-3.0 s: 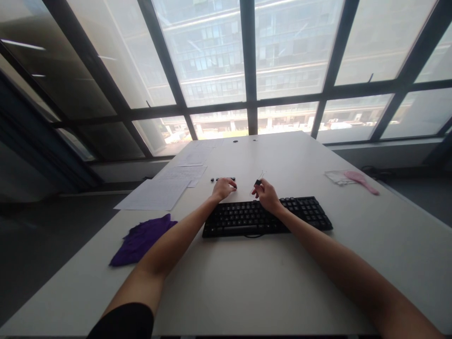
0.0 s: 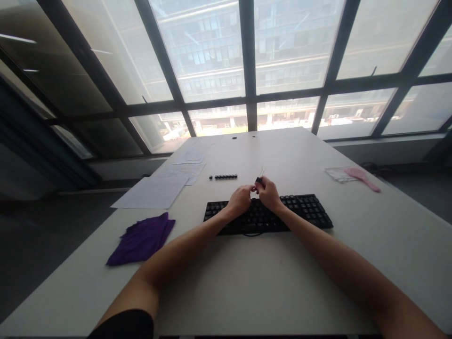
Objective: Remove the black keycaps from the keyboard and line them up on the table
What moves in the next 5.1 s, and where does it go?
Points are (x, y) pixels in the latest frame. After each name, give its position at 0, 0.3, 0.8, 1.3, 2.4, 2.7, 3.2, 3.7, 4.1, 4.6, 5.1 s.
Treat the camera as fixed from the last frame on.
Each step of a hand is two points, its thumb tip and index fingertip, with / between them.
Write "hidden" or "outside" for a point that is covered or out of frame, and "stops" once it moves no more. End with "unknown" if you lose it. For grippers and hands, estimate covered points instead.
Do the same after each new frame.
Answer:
wire keycap puller with black handle: (259, 180) (256, 182) (252, 187) (254, 189) (260, 183) stops
black keycap: hidden hidden hidden (251, 200) (253, 192) (253, 194) (243, 188) (243, 179) (240, 177) stops
left hand: (249, 192)/(257, 189) (244, 195)/(254, 193) (246, 197)/(253, 199) (253, 202)/(254, 200) (254, 195)/(256, 188) (253, 197)/(259, 193) (246, 187)/(246, 185) (243, 179)/(245, 179) (241, 177)/(241, 177) (239, 177)/(241, 174) (239, 176)/(241, 173)
right hand: (257, 183)/(257, 186) (253, 185)/(254, 189) (251, 191)/(254, 195) (253, 194)/(253, 198) (256, 185)/(256, 187) stops

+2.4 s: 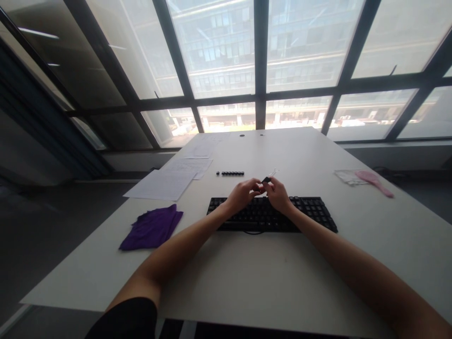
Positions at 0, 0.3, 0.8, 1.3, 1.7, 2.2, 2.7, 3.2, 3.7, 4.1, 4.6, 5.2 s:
wire keycap puller with black handle: (266, 181) (266, 180) (267, 180) (266, 180) (266, 180) (266, 180) (267, 180) (268, 182) (262, 189) (267, 184) (270, 180) (274, 178)
black keycap: (259, 189) (259, 191) (249, 185) (249, 177) (246, 175) stops
left hand: (260, 192)/(263, 186) (259, 194)/(265, 190) (252, 185)/(252, 182) (249, 177)/(251, 176) (247, 175)/(247, 175) (245, 174)/(247, 171) (245, 174)/(247, 171) (259, 191)/(266, 191) (260, 196)/(263, 199) (266, 199)/(268, 196) (264, 195)/(267, 187) (263, 191)/(266, 188)
right hand: (263, 183)/(263, 185) (263, 183)/(264, 186) (263, 181)/(264, 184) (263, 182)/(264, 186) (263, 182)/(263, 186) (263, 183)/(263, 187) (264, 181)/(264, 185) (268, 184)/(268, 188) (265, 192)/(264, 195) (267, 189)/(269, 193) (268, 183)/(268, 186) (271, 180)/(271, 184)

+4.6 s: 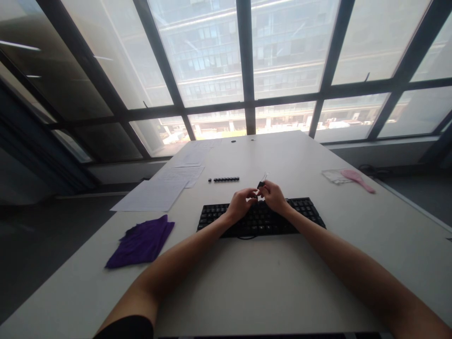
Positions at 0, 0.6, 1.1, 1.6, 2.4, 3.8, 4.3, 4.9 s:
wire keycap puller with black handle: (261, 185) (265, 182) (262, 183) (262, 184) (265, 182) (263, 183) (264, 184) (258, 194)
black keycap: (256, 195) (255, 193) (243, 184) (242, 179) stops
left hand: (256, 199)/(259, 192) (254, 195)/(258, 192) (244, 183)/(245, 181) (242, 179)/(243, 177) (250, 188)/(255, 182) (242, 173)/(245, 165) (254, 197)/(263, 193) (259, 202)/(262, 202)
right hand: (259, 188)/(260, 191) (262, 184)/(262, 188) (261, 186)/(260, 189) (260, 186)/(260, 190) (263, 185)/(263, 188) (261, 186)/(261, 189) (262, 188)/(263, 192) (262, 197)/(261, 200)

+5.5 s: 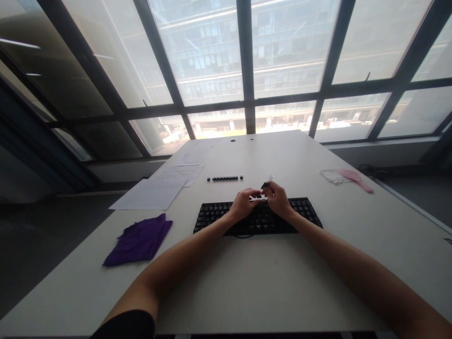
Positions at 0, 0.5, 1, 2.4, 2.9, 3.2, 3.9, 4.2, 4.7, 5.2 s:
wire keycap puller with black handle: (266, 185) (264, 186) (268, 182) (264, 185) (263, 185) (264, 185) (267, 182) (267, 184) (265, 188) (261, 194)
black keycap: (258, 195) (258, 196) (255, 192) (244, 176) stops
left hand: (262, 200)/(263, 193) (257, 198)/(261, 192) (254, 194)/(258, 192) (242, 179)/(245, 173) (244, 180)/(246, 173) (243, 180)/(246, 174) (242, 171)/(247, 169) (257, 198)/(267, 194) (257, 199)/(265, 198) (264, 203)/(266, 201)

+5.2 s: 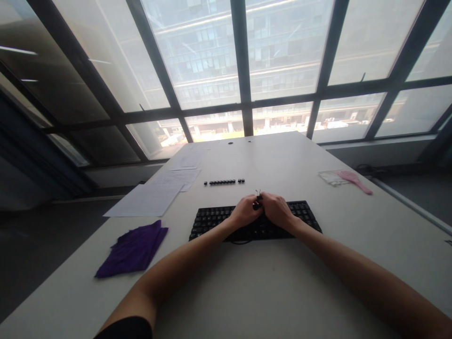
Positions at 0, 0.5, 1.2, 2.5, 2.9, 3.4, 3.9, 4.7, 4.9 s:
wire keycap puller with black handle: (259, 198) (269, 189) (272, 186) (270, 187) (270, 188) (270, 187) (271, 187) (269, 189) (268, 189)
black keycap: hidden (265, 201) (264, 198) (247, 180) stops
left hand: (262, 207)/(264, 205) (265, 204)/(266, 199) (263, 202)/(265, 199) (246, 181)/(247, 174) (240, 183)/(243, 175) (241, 183)/(244, 175) (238, 179)/(242, 172) (259, 202)/(269, 198) (260, 204)/(269, 201)
right hand: (263, 200)/(261, 203) (266, 192)/(266, 195) (269, 189)/(269, 192) (268, 189)/(268, 193) (268, 190)/(268, 194) (267, 190)/(267, 195) (268, 189)/(268, 193) (269, 191)/(269, 196) (267, 193)/(268, 197)

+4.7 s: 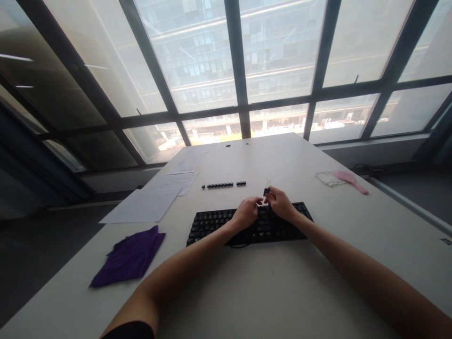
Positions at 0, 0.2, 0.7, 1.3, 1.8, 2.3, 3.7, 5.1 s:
black keycap: hidden hidden hidden (266, 200) (263, 201) (264, 201) (251, 197) (248, 182)
left hand: (257, 205)/(267, 201) (258, 206)/(267, 204) (267, 209)/(268, 208) (265, 204)/(268, 199) (263, 202)/(267, 202) (264, 203)/(268, 201) (254, 197)/(255, 195) (247, 184)/(251, 174)

